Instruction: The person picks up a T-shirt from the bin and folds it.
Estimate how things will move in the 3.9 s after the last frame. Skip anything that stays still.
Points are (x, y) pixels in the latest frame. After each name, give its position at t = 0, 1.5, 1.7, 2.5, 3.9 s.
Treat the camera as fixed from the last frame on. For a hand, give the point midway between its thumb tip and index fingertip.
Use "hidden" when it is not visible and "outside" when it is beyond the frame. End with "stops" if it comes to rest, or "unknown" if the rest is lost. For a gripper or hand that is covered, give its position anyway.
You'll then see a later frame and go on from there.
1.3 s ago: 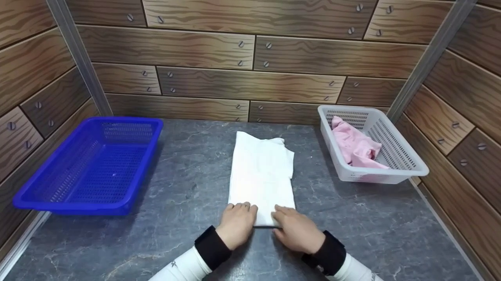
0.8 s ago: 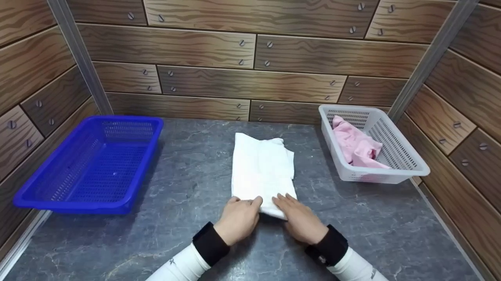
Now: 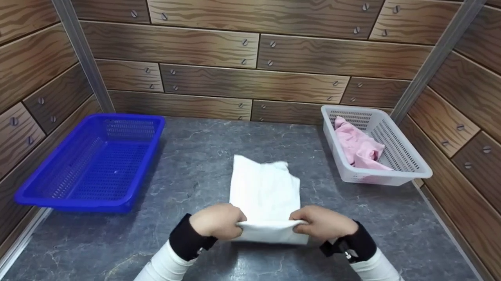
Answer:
white T-shirt: (265, 198) (265, 188) (266, 188) (264, 184) hidden
left hand: (243, 229) (245, 167) (240, 161) (266, 217) unknown
right hand: (300, 229) (298, 166) (304, 166) (273, 215) unknown

